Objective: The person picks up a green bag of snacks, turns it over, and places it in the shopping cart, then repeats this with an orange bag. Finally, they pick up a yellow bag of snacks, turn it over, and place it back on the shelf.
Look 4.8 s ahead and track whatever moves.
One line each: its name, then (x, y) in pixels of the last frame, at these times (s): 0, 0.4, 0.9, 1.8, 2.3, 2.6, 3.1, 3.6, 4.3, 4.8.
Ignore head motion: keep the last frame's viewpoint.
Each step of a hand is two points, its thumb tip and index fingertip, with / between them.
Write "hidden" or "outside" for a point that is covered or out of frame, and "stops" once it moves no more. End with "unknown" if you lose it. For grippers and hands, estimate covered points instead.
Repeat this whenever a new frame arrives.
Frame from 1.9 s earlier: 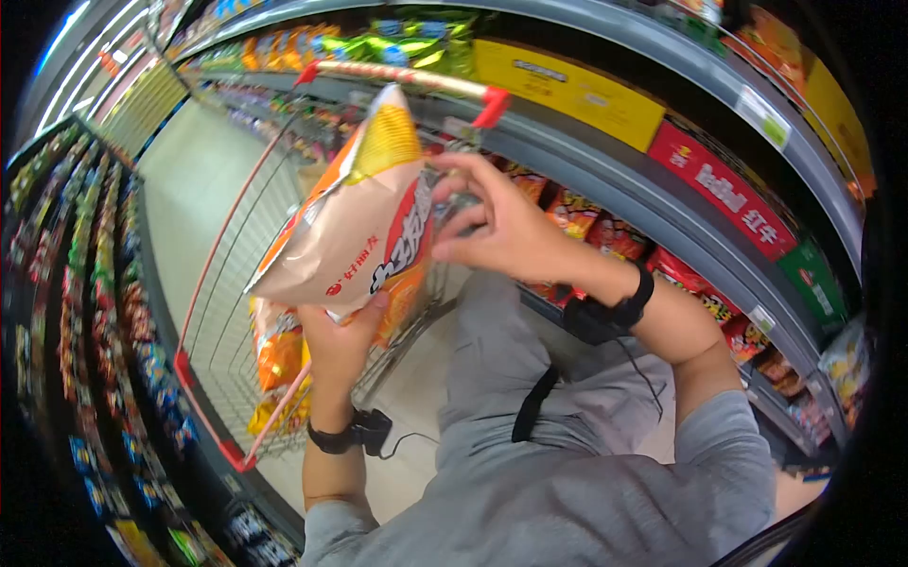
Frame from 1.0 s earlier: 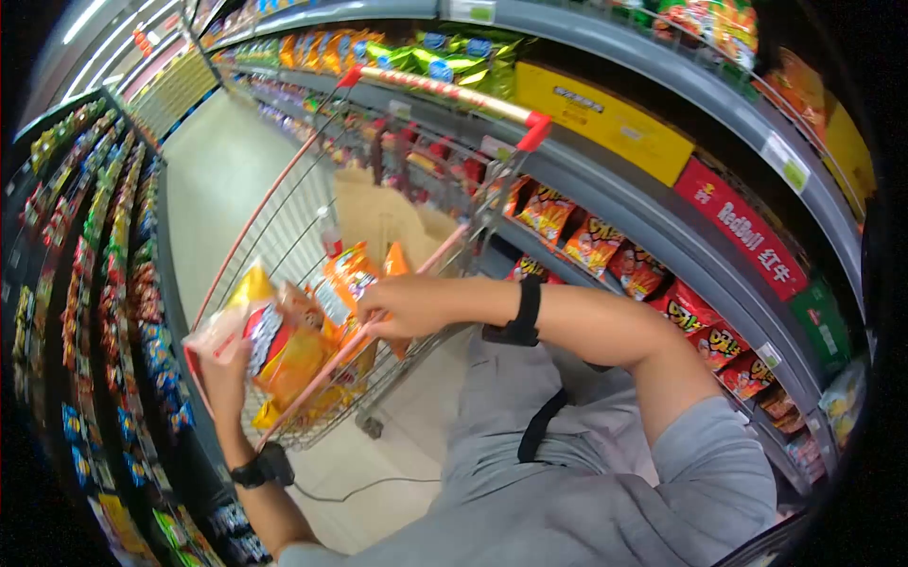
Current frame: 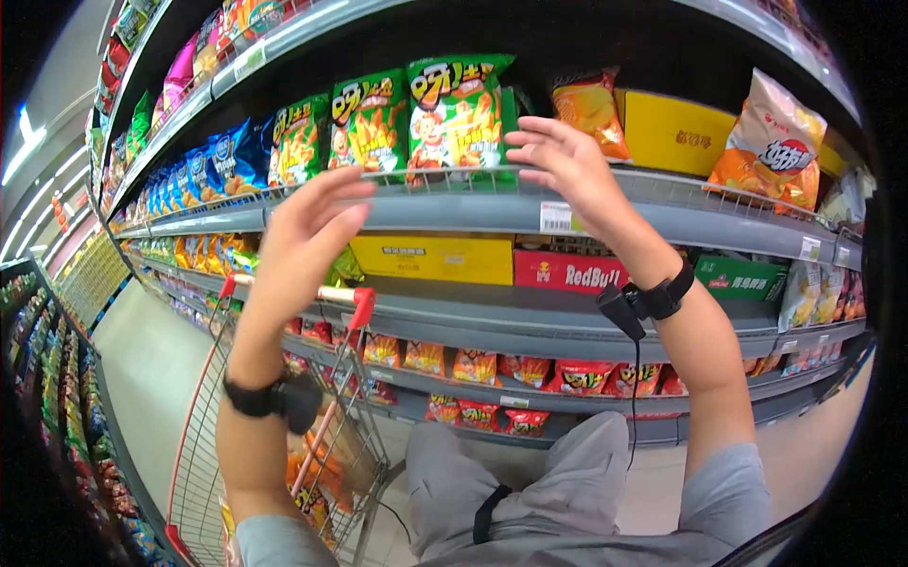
green potato stick bag: (457, 118) (459, 114) (546, 116) (635, 349) (580, 362) (559, 348) (535, 367) (526, 392) (523, 395) (526, 364)
left hand: (363, 214)/(359, 171) (440, 129)/(406, 111) (480, 211)/(447, 122) (588, 240)/(559, 122) (584, 279)/(554, 158) (557, 289)/(502, 165) (531, 395)/(510, 353) (525, 417)/(509, 379) (507, 390)/(501, 372) (520, 410)/(501, 369)
right hand: (527, 144)/(519, 121) (486, 142)/(499, 103) (556, 175)/(566, 126) (624, 371)/(634, 330) (572, 392)/(581, 346) (566, 377)/(580, 333) (548, 397)/(561, 350) (553, 393)/(555, 369) (549, 388)/(544, 370) (533, 388)/(548, 351)

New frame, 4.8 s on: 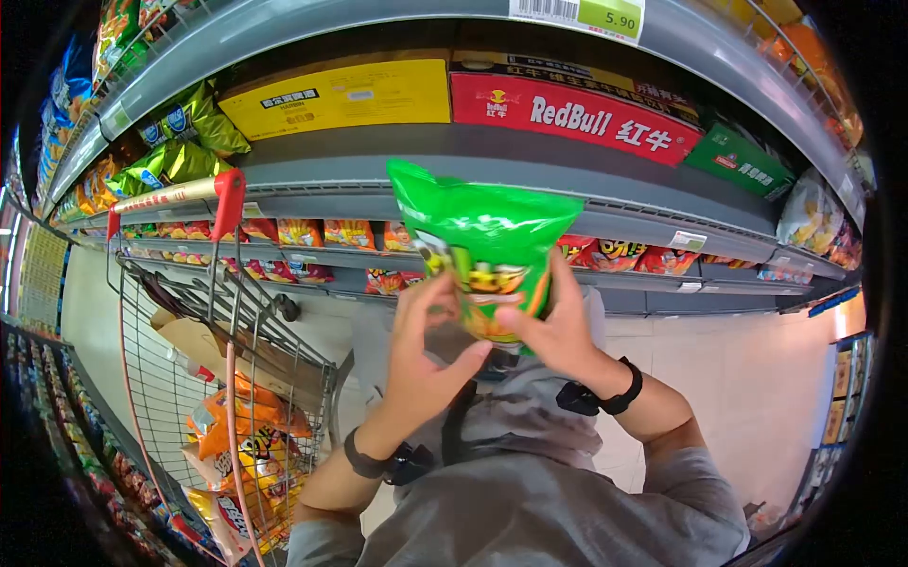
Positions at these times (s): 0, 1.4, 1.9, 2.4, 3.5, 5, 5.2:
green potato stick bag: (482, 255) (462, 297) (477, 271) (476, 264) (148, 422) (183, 446) (183, 446)
left hand: (480, 343)/(442, 276) (419, 281)/(410, 250) (439, 293)/(442, 262) (442, 306)/(433, 264) (178, 499)/(140, 489) (152, 349)/(107, 296) (724, 149)/(774, 28)
right hand: (500, 308)/(519, 238) (504, 338)/(495, 274) (521, 276)/(503, 245) (543, 258)/(507, 246) (161, 486)/(114, 424) (560, 355)/(526, 299) unknown

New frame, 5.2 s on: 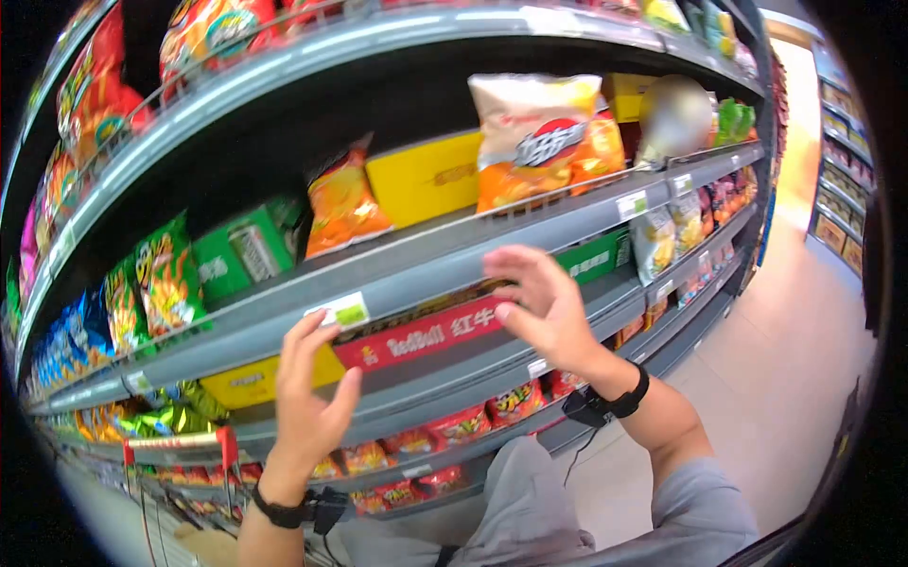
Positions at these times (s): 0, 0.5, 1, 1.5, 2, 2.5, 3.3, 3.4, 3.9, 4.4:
cream and orange chip bag: (536, 142) (533, 131) (420, 290) (354, 463) (376, 461) (371, 447) (375, 452) (370, 447) (369, 438) (355, 423)
left hand: (345, 376)/(334, 329) (531, 178)/(484, 118) (442, 363)/(345, 264) (347, 481)/(320, 441) (353, 453)/(341, 436) (339, 433)/(332, 423) (378, 476)/(358, 451) (367, 467)/(350, 444) (377, 469)/(353, 443) (380, 476)/(338, 442)
right hand: (503, 310)/(500, 253) (562, 173)/(584, 127) (498, 369)/(509, 253) (379, 462)/(368, 431) (401, 473)/(388, 437) (403, 463)/(395, 435) (404, 447)/(396, 418) (399, 465)/(391, 435) (401, 457)/(397, 433) (391, 469)/(385, 424)

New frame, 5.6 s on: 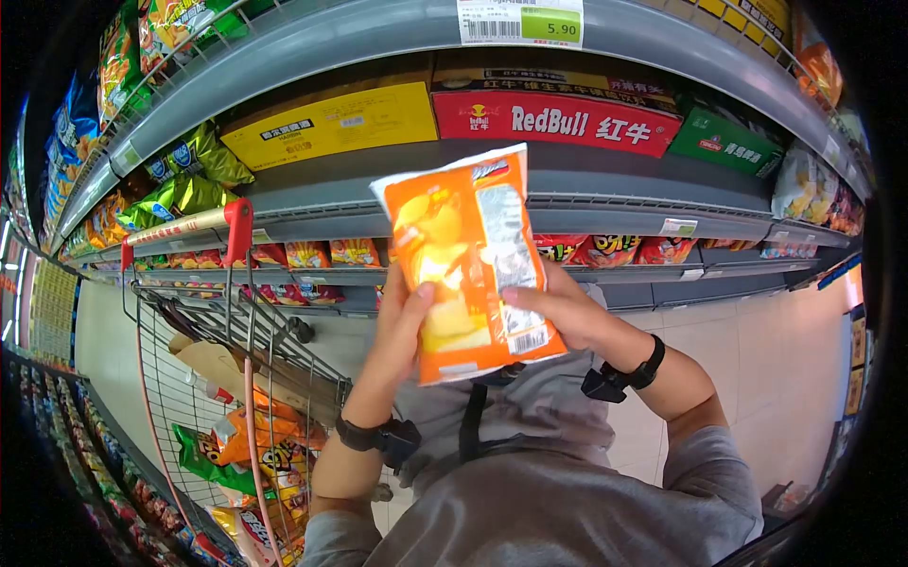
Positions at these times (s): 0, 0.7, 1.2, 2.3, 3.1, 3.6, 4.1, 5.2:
cream and orange chip bag: (465, 266) (426, 246) (228, 388) (244, 496) (248, 520) stops
cream and orange chip bag: (817, 68) (817, 68) (817, 68) (817, 68) (817, 68) (817, 68) (819, 87) (129, 370)
left hand: (431, 285)/(422, 252) (418, 346)/(359, 275) (244, 471)/(187, 454) (226, 512)/(200, 511) (262, 369)/(249, 369) (275, 379)/(264, 371) (504, 439)/(507, 417) (102, 488)/(87, 427)
right hand: (502, 296)/(489, 261) (448, 336)/(457, 246) (255, 467)/(192, 391) (319, 418)/(305, 407) (559, 274)/(542, 263) unknown

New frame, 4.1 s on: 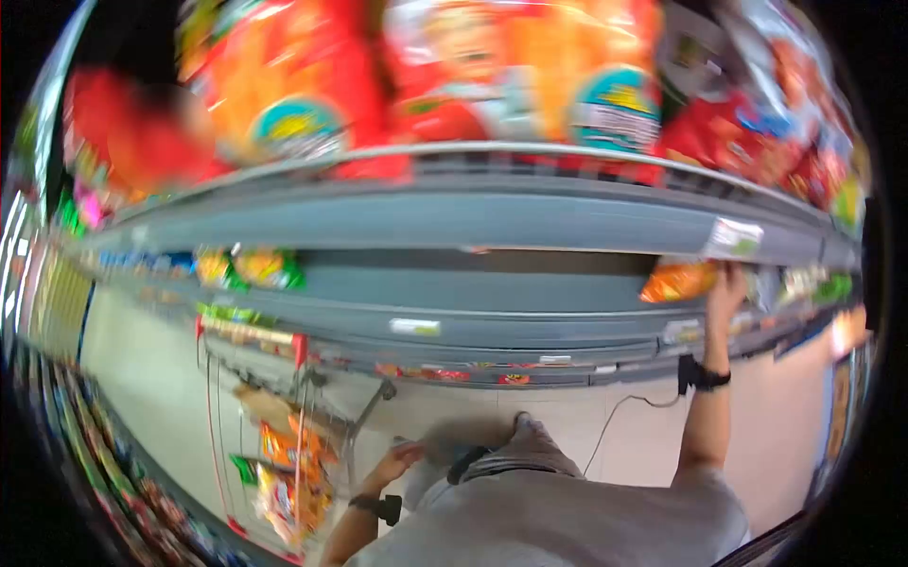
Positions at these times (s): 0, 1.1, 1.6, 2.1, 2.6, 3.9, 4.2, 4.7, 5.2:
cream and orange chip bag: (284, 503) (284, 503) (284, 503) hidden hidden hidden hidden (259, 501) (277, 488)
cream and orange chip bag: (681, 281) (253, 418) (231, 455) (226, 491) (223, 501) (238, 502) (239, 501) (259, 523) (283, 515)
left hand: (417, 456)/(422, 448) (246, 469)/(224, 445) (227, 467)/(216, 463) (220, 511)/(210, 503) (205, 519)/(204, 510) (215, 515)/(224, 507) (220, 516)/(222, 514) (230, 530)/(239, 526) (243, 529)/(246, 523)
right hand: (721, 262)/(719, 255) (241, 413)/(246, 412) (225, 449)/(216, 427) (208, 500)/(207, 483) (200, 505)/(207, 497) (207, 505)/(218, 503) (218, 505)/(223, 495) (229, 520)/(234, 519) (294, 494)/(302, 490)

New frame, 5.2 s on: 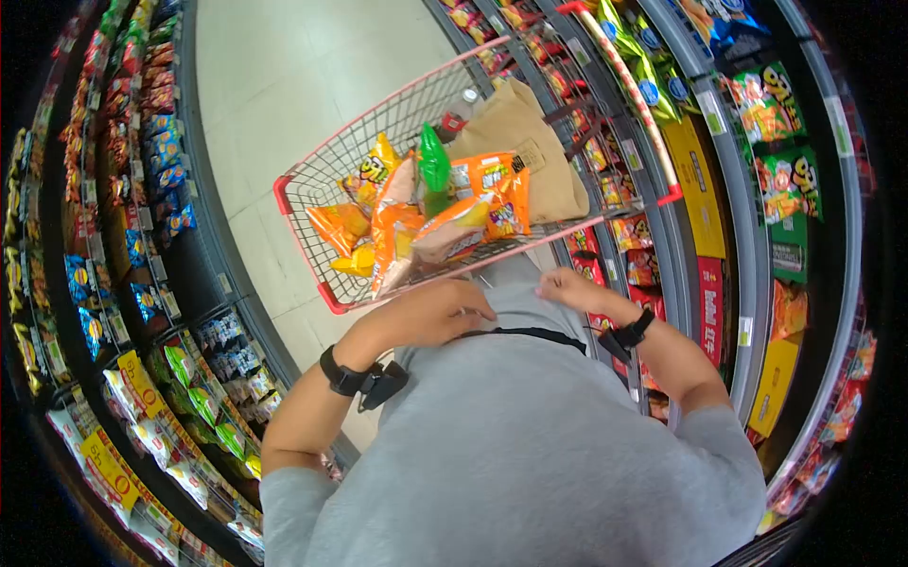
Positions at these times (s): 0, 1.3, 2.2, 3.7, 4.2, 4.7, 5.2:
left hand: (481, 317)/(492, 310) (589, 382)/(575, 358) (600, 388)/(583, 363) (424, 415)/(431, 420) (421, 393)/(426, 396) (470, 412)/(481, 403) (478, 409)/(473, 396)
right hand: (537, 296)/(545, 298) (574, 338)/(568, 343) (557, 356)/(546, 357) (456, 398)/(452, 383) (445, 400)/(444, 389) (440, 393)/(438, 381) (492, 363)/(477, 355)

